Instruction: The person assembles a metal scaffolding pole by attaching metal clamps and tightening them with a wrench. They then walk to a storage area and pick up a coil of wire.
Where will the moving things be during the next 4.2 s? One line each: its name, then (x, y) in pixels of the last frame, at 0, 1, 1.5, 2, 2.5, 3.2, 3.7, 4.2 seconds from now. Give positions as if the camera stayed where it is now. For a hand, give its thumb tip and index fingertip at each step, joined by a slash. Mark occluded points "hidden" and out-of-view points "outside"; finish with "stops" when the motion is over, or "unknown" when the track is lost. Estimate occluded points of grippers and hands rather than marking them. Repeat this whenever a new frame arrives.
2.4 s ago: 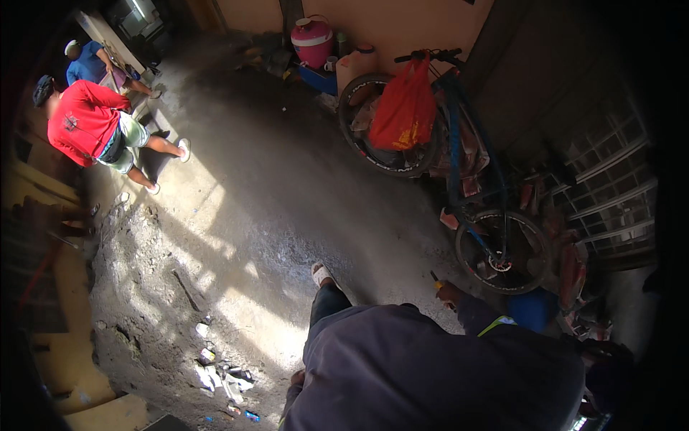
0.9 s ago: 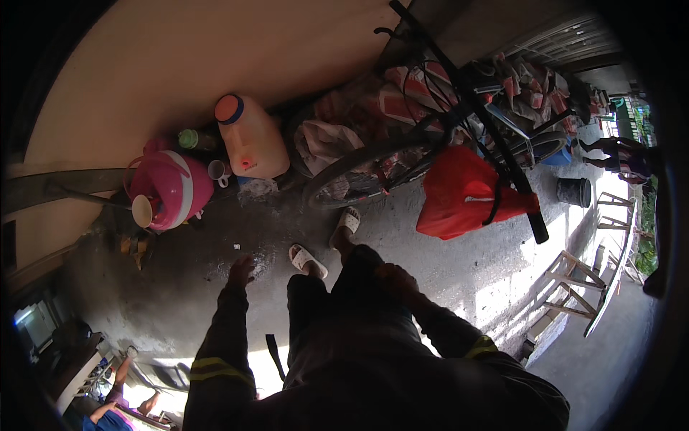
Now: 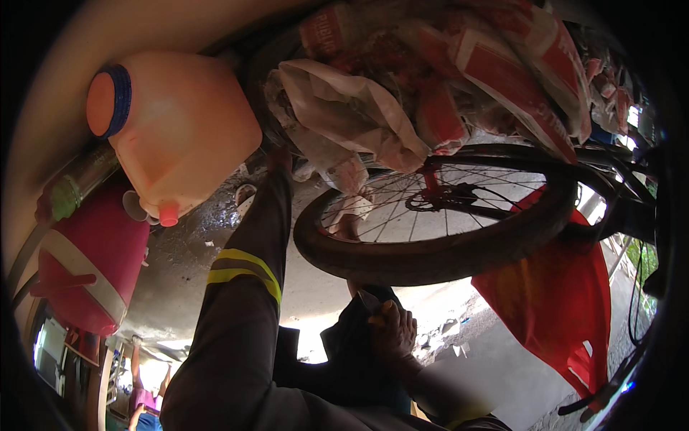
yellow-handled pliers: (374, 309) (388, 318) (384, 313) (387, 315) stops
left hand: (281, 137)/(278, 141) (292, 148)/(291, 150) (290, 146)/(289, 152) (293, 146)/(290, 150) (293, 152)/(297, 157) (289, 154)/(292, 146) (292, 162)/(294, 157) (287, 153)/(287, 146)
right hand: (374, 321)/(390, 304) (385, 319)/(395, 307) stops

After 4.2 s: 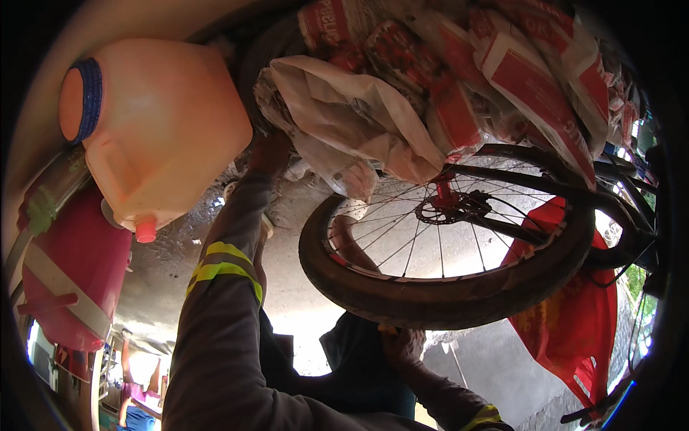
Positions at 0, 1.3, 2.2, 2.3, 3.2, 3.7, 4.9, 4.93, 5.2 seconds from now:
crumpled white and red empty sacks: (344, 119) (344, 119) (409, 78) (436, 73) (536, 76) (492, 76) stops
left hand: (282, 147)/(283, 139) (281, 180)/(286, 150) (374, 44)/(361, 48) (419, 32)/(408, 30) (521, 45)/(511, 30) (408, 31)/(397, 26) (317, 168)/(319, 160) (318, 166)/(319, 158) (318, 151)/(324, 136)

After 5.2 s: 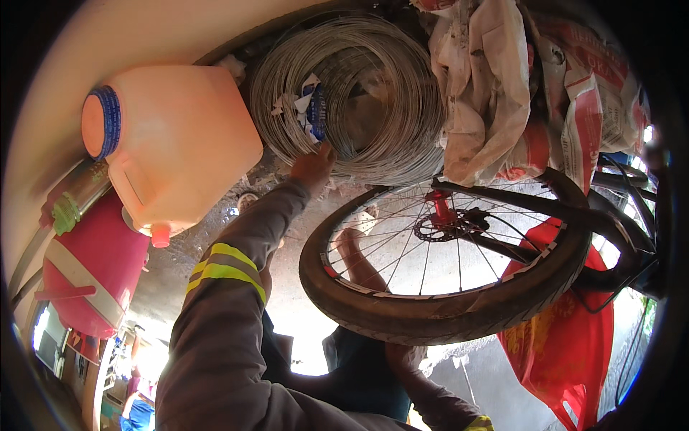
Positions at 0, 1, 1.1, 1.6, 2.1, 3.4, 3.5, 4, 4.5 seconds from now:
yellow-handled pliers: hidden (387, 333) (386, 331) (387, 331) (386, 335) (385, 340) (385, 341) (379, 333) (371, 322)
small coil of wire: hidden hidden hidden hidden hidden hidden hidden (343, 106) (338, 121)
left hand: (324, 168)/(331, 152) (293, 192)/(284, 193) (291, 194)/(281, 197) (318, 168)/(328, 147) (301, 146)/(308, 135) (290, 129)/(292, 121) (289, 142)/(291, 132) (287, 159)/(288, 149) (250, 124)/(247, 112)
right hand: (389, 331)/(399, 321) (385, 334)/(398, 325) (384, 334)/(398, 326) (384, 332)/(398, 324) (382, 335)/(398, 322) (380, 337)/(392, 329) (379, 337)/(391, 326) (377, 338)/(391, 324) (370, 334)/(386, 318)

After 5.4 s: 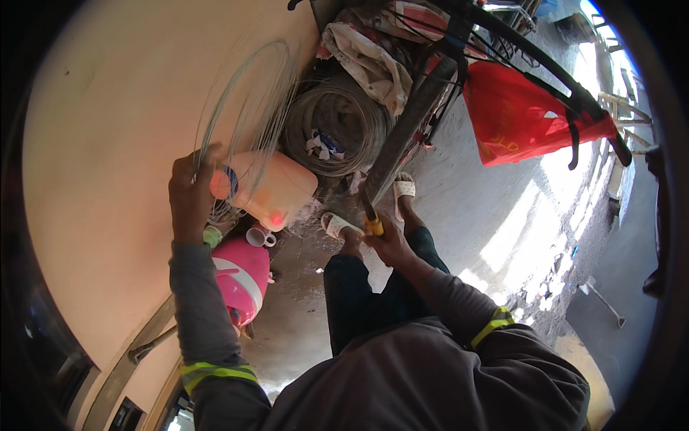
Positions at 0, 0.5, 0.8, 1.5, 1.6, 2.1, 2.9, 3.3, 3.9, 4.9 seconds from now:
yellow-handled pliers: (371, 220) (375, 183) (368, 180) (247, 288) (253, 289) (273, 303) (346, 242) (285, 265) (265, 276) (320, 284)
small coil of wire: (245, 129) (236, 191) (226, 245) (258, 239) (274, 246) (284, 266) (287, 272) (278, 301) (296, 305) (403, 347)
left hand: (207, 156)/(211, 157) (183, 247)/(198, 235) (193, 301)/(204, 290) (239, 326)/(221, 303) (242, 320)/(215, 299) (284, 319)/(266, 292) (270, 338)/(270, 315) (244, 394)/(244, 363) (268, 406)/(270, 372) (398, 395)/(391, 367)
right hand: (367, 238)/(370, 218) (363, 196)/(377, 176) (353, 195)/(356, 177) (253, 325)/(234, 303) (261, 328)/(243, 312) (298, 337)/(282, 327) (362, 262)/(363, 244) (314, 285)/(305, 270) (295, 295)/(286, 280) (341, 303)/(339, 297)

